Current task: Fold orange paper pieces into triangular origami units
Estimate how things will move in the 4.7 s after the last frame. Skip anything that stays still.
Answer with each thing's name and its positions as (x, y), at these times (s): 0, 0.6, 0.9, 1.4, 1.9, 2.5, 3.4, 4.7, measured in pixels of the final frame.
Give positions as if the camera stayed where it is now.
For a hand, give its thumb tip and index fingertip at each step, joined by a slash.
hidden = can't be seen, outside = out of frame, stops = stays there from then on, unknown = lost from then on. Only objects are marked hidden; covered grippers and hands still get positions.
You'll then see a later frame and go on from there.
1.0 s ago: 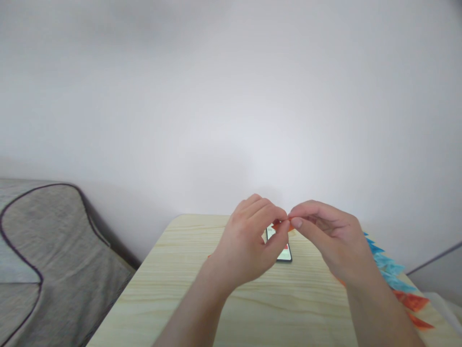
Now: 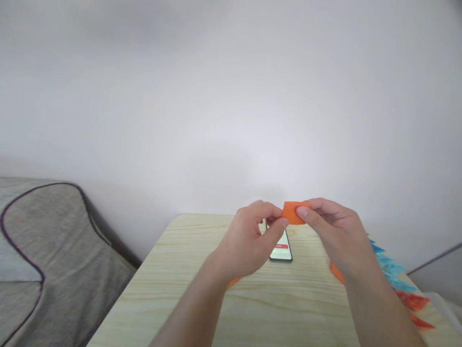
folded orange paper piece: (295, 213) (290, 204) (291, 203) (293, 205) (293, 204) (294, 218) (286, 210) (286, 222)
left hand: (285, 220)/(285, 231) (280, 212)/(281, 219) (280, 212)/(280, 217) (282, 213)/(280, 221) (282, 211)/(284, 218) (283, 222)/(284, 231) (277, 214)/(277, 219) (285, 205)/(281, 208)
right hand: (298, 210)/(295, 213) (295, 213)/(294, 223) (295, 211)/(295, 223) (294, 214)/(298, 227) (296, 215)/(299, 227) (295, 219)/(292, 218) (291, 217)/(285, 215) (296, 225)/(294, 215)

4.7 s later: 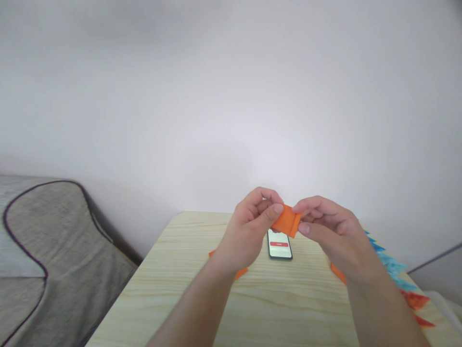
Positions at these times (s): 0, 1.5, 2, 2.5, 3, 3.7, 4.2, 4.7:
folded orange paper piece: (287, 221) (295, 216) (289, 211) (294, 215) (293, 215) (303, 225) (302, 222) (302, 217)
left hand: (286, 204)/(282, 207) (289, 221)/(291, 217) (284, 217)/(279, 212) (285, 219)/(282, 218) (284, 218)/(277, 210) (293, 230)/(292, 224) (289, 227)/(289, 224) (289, 229)/(293, 228)
right hand: (297, 224)/(295, 214) (307, 218)/(306, 205) (304, 216)/(307, 212) (308, 217)/(315, 218) (304, 213)/(311, 207) (307, 213)/(307, 208) (312, 210)/(313, 207) (305, 215)/(310, 200)

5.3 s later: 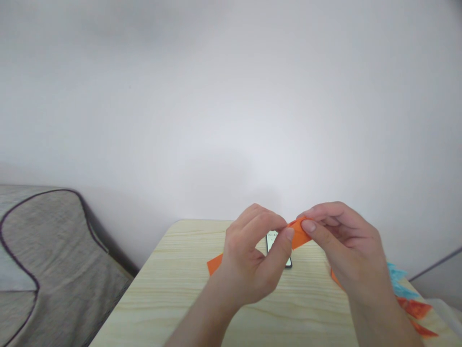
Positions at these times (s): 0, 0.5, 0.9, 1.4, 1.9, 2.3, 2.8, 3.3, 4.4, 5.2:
folded orange paper piece: (298, 232) (297, 231) (296, 231) (298, 225) (297, 220) (294, 217) (292, 215) (288, 213) (290, 215) (291, 215)
left hand: (289, 238)/(293, 237) (284, 227)/(290, 234) (286, 226)/(285, 232) (290, 222)/(287, 229) (288, 221)/(286, 231) (285, 221)/(283, 211) (282, 214)/(281, 214) (287, 224)/(280, 204) (282, 225)/(278, 222) (283, 225)/(277, 221)
right hand: (306, 224)/(309, 219) (306, 223)/(307, 220) (303, 223)/(304, 218) (294, 227)/(292, 231) (305, 218)/(303, 212) (300, 219)/(294, 215) (299, 223)/(297, 214) (301, 227)/(294, 215) (302, 224)/(311, 224) (303, 221)/(306, 219)

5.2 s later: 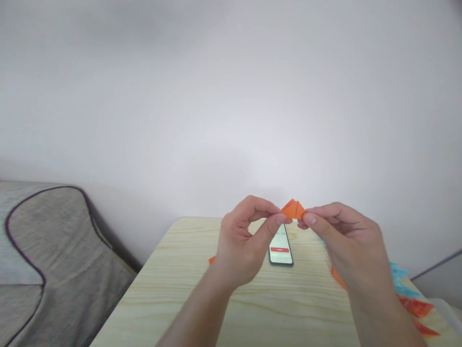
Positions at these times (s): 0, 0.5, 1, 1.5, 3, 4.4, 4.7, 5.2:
folded orange paper piece: (293, 210) (299, 216) (300, 217) (300, 219) outside stops
left hand: (285, 220)/(279, 216) (290, 227)/(289, 222) (291, 228)/(290, 227) (289, 228)/(287, 228) outside outside outside outside
right hand: (305, 216)/(308, 215) (302, 221)/(305, 205) (302, 222)/(306, 219) (301, 221)/(304, 202) outside outside outside outside

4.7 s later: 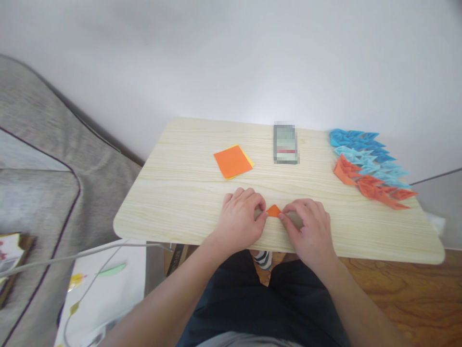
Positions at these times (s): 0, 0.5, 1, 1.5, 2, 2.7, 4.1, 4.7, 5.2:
folded orange paper piece: (274, 211) (274, 211) (274, 212) (275, 213) (275, 215) (272, 207) (288, 199) stops
left hand: (264, 213)/(264, 211) (264, 213)/(267, 215) (261, 213)/(267, 215) (260, 215)/(266, 216) (264, 217)/(277, 212) (265, 209)/(275, 205) (278, 202)/(284, 194) (281, 206)/(288, 195) (283, 203)/(281, 192)
right hand: (283, 215)/(285, 213) (283, 216)/(281, 212) (286, 216)/(281, 213) (286, 236)/(284, 216) (285, 236)/(283, 218) (280, 210)/(276, 207) (290, 203)/(287, 188) (290, 201)/(286, 193) (288, 200)/(284, 197)

